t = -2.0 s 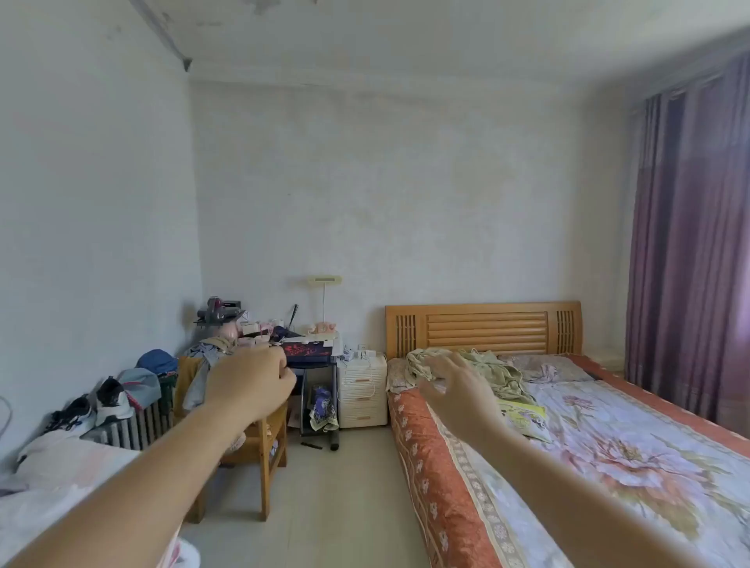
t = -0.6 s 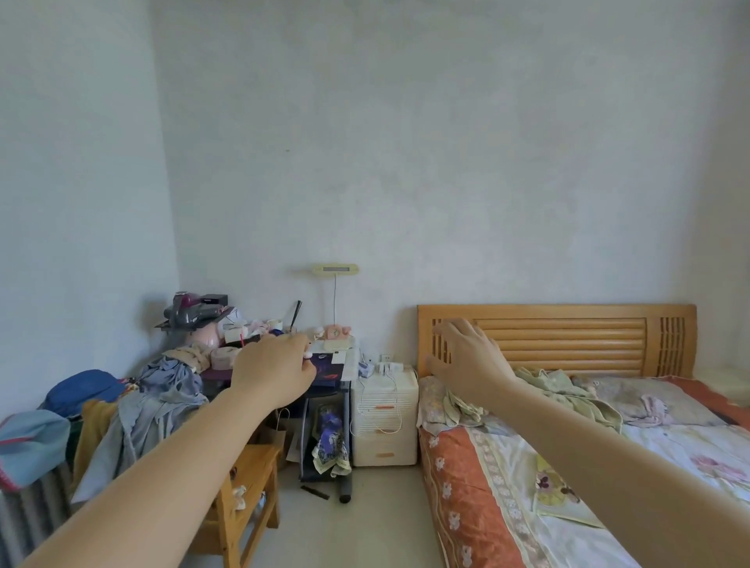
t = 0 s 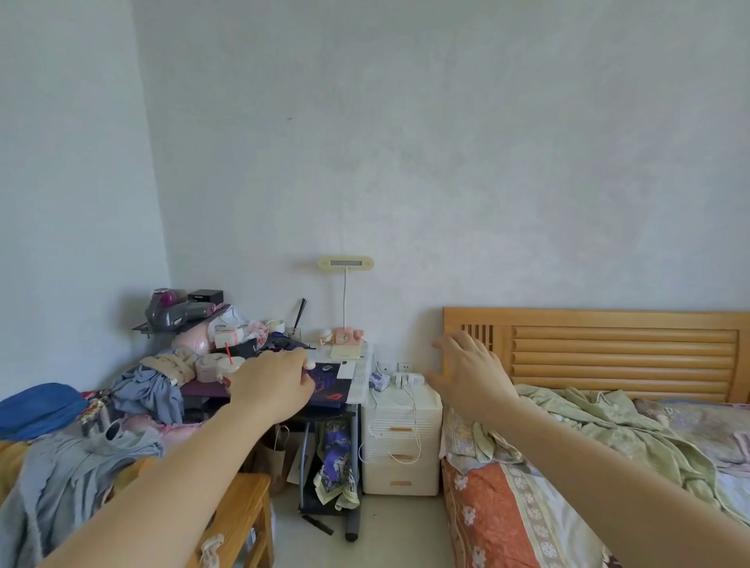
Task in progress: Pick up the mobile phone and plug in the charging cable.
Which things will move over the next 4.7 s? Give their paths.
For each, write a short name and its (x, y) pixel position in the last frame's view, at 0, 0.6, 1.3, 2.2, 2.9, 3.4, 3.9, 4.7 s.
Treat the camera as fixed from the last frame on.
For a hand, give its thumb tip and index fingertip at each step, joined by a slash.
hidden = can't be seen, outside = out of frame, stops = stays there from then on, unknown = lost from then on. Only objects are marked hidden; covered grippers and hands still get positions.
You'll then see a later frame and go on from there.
white smartphone: (346, 370) (346, 370) (346, 370) (346, 370) (346, 370) (349, 373) (351, 361) (370, 356)
white charging cable with thick wrapped end: (393, 459) (393, 459) (393, 459) (393, 459) (393, 459) (393, 459) (393, 459) (376, 460)
left hand: (310, 365)/(304, 357) (341, 316)/(339, 312) (362, 299)/(362, 290) (326, 350)/(323, 350) (356, 363)/(343, 360) (358, 376)/(347, 373) (350, 361)/(349, 358) (367, 354)/(371, 346)
right hand: (424, 365)/(432, 338) (402, 319)/(407, 309) (409, 293)/(412, 288) (365, 335)/(367, 336) (374, 366)/(374, 365) (371, 363)/(370, 363) (388, 376)/(388, 377) (375, 389)/(375, 391)

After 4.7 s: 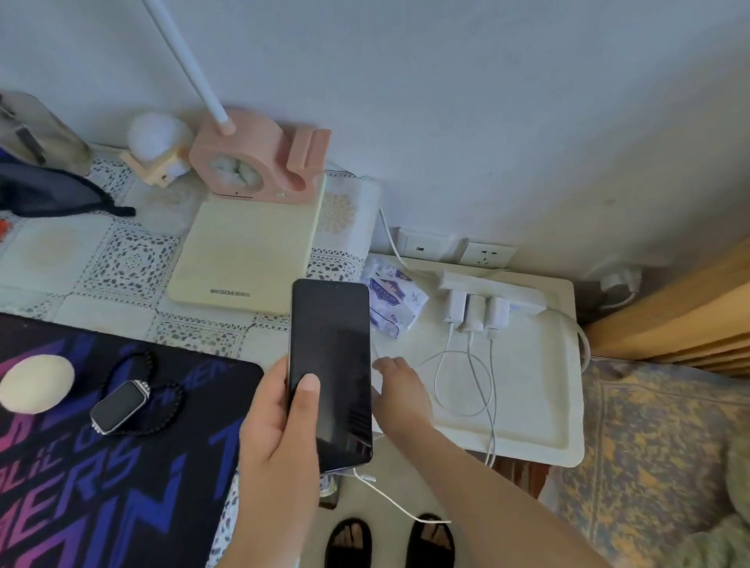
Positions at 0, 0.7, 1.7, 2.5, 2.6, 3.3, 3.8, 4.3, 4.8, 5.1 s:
white smartphone: (332, 372) (308, 342) (567, 162) outside outside hidden hidden hidden hidden hidden
white charging cable with thick wrapped end: (366, 480) (386, 456) (522, 458) (670, 547) (688, 551) outside outside hidden hidden outside
left hand: (312, 374)/(328, 347) (287, 339)/(304, 315) (564, 135)/(615, 93) unknown
right hand: (369, 379)/(375, 362) (376, 394)/(371, 380) (597, 521)/(571, 451) unknown

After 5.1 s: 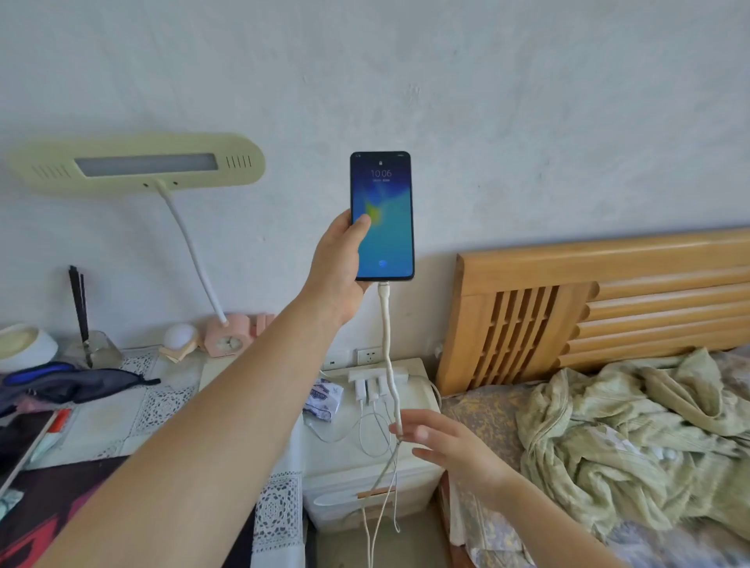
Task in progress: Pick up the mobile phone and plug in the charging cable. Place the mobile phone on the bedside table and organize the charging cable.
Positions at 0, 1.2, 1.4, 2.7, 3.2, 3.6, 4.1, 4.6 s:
white smartphone: (382, 215) (494, 300) (439, 299) (378, 336) (380, 367) (406, 401) (417, 422) (418, 416)
white charging cable with thick wrapped end: (397, 422) (488, 544) (469, 522) (424, 487) (423, 538) (443, 540) (451, 520) (446, 513)
left hand: (369, 218)/(378, 207) (470, 311)/(487, 284) (424, 306)/(433, 287) (373, 334)/(376, 328) (374, 365)/(378, 360) (400, 398)/(403, 392) (411, 417)/(413, 414) (412, 411)/(417, 411)
right hand: (410, 433)/(393, 417) (591, 535)/(543, 518) (577, 499)/(551, 493) (502, 405)/(491, 386) (464, 451)/(456, 443) (456, 445)/(448, 443) (455, 436)/(454, 438) (452, 437)/(444, 436)

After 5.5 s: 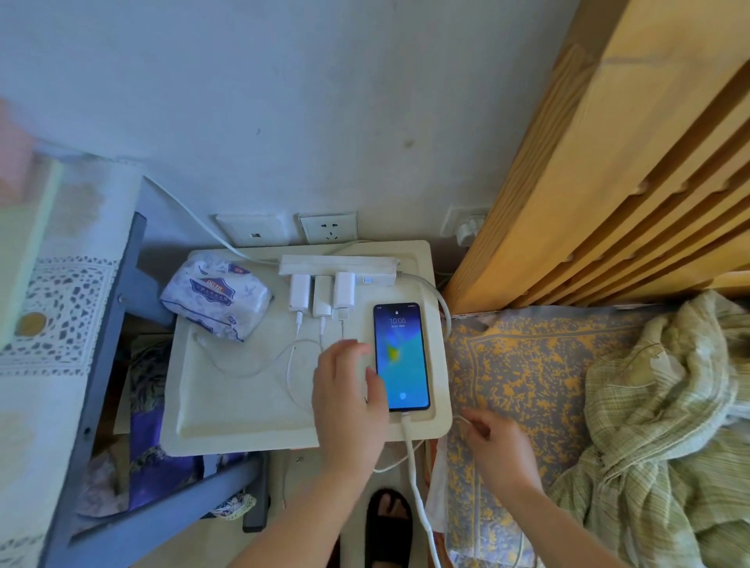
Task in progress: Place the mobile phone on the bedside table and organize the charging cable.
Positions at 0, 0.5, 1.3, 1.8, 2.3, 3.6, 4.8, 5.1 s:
white charging cable with thick wrapped end: (428, 533) (421, 500) (448, 555) outside (417, 523) outside stops
thin white charging cable: (321, 334) (321, 334) (321, 334) (321, 334) (321, 334) (331, 409) (284, 417) (330, 357)
left hand: (367, 369)/(369, 345) (366, 278)/(348, 251) (373, 273)/(341, 249) (378, 483)/(379, 477) (374, 463)/(386, 471) (283, 417)/(294, 408) (291, 315)/(306, 317) (294, 352)/(343, 376)
right hand: (471, 422)/(463, 407) (470, 408)/(462, 395) (478, 394)/(475, 374) (464, 449)/(462, 429) (418, 500)/(407, 491) (338, 331)/(334, 343) (281, 450)/(266, 458) (291, 349)/(262, 361)

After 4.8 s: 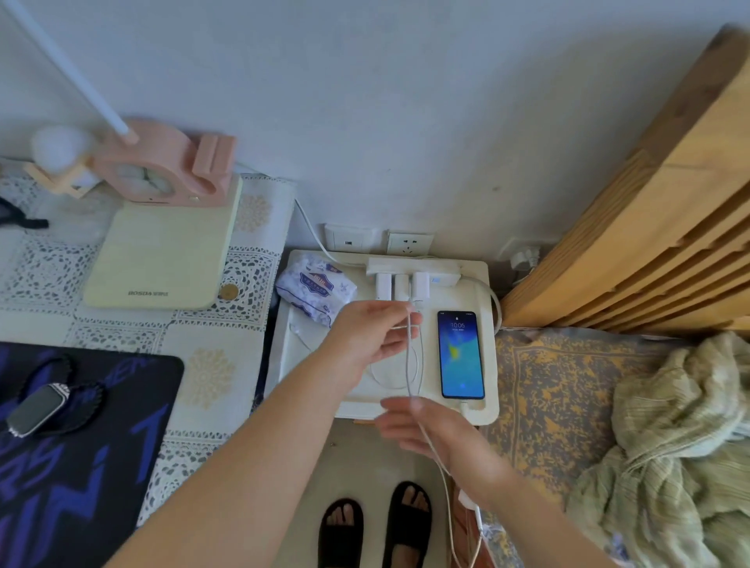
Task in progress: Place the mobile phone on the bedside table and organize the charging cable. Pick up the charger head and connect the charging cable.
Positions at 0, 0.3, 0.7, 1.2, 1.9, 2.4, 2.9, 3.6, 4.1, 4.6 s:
thin white charging cable: (410, 375) (460, 334) (437, 333) (455, 257) (627, 128) hidden hidden outside outside outside
left hand: (411, 306)/(418, 310) (420, 331)/(449, 353) (418, 403)/(437, 392) (476, 157)/(485, 146) (630, 511)/(658, 462) unknown
right hand: (404, 398)/(380, 408) (429, 327)/(409, 332) (438, 204)/(404, 246) (417, 364)/(386, 373) outside unknown

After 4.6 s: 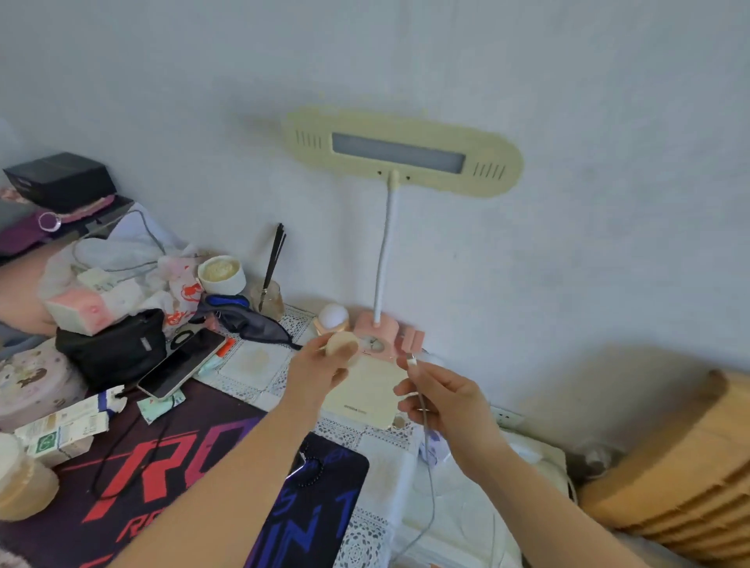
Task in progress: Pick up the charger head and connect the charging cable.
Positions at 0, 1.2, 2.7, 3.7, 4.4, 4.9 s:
thin white charging cable: (429, 463) outside outside (720, 449) (676, 455) (643, 518)
round cream earbud case: (343, 348) outside (727, 243) (730, 252) (733, 267) (667, 350)
left hand: (354, 346)/(348, 338) outside outside outside/(714, 242) outside/(721, 246) (685, 321)/(661, 341)
right hand: (410, 368)/(395, 368) outside outside/(729, 295) (731, 311)/(691, 299) (701, 351)/(664, 337) (657, 419)/(629, 404)

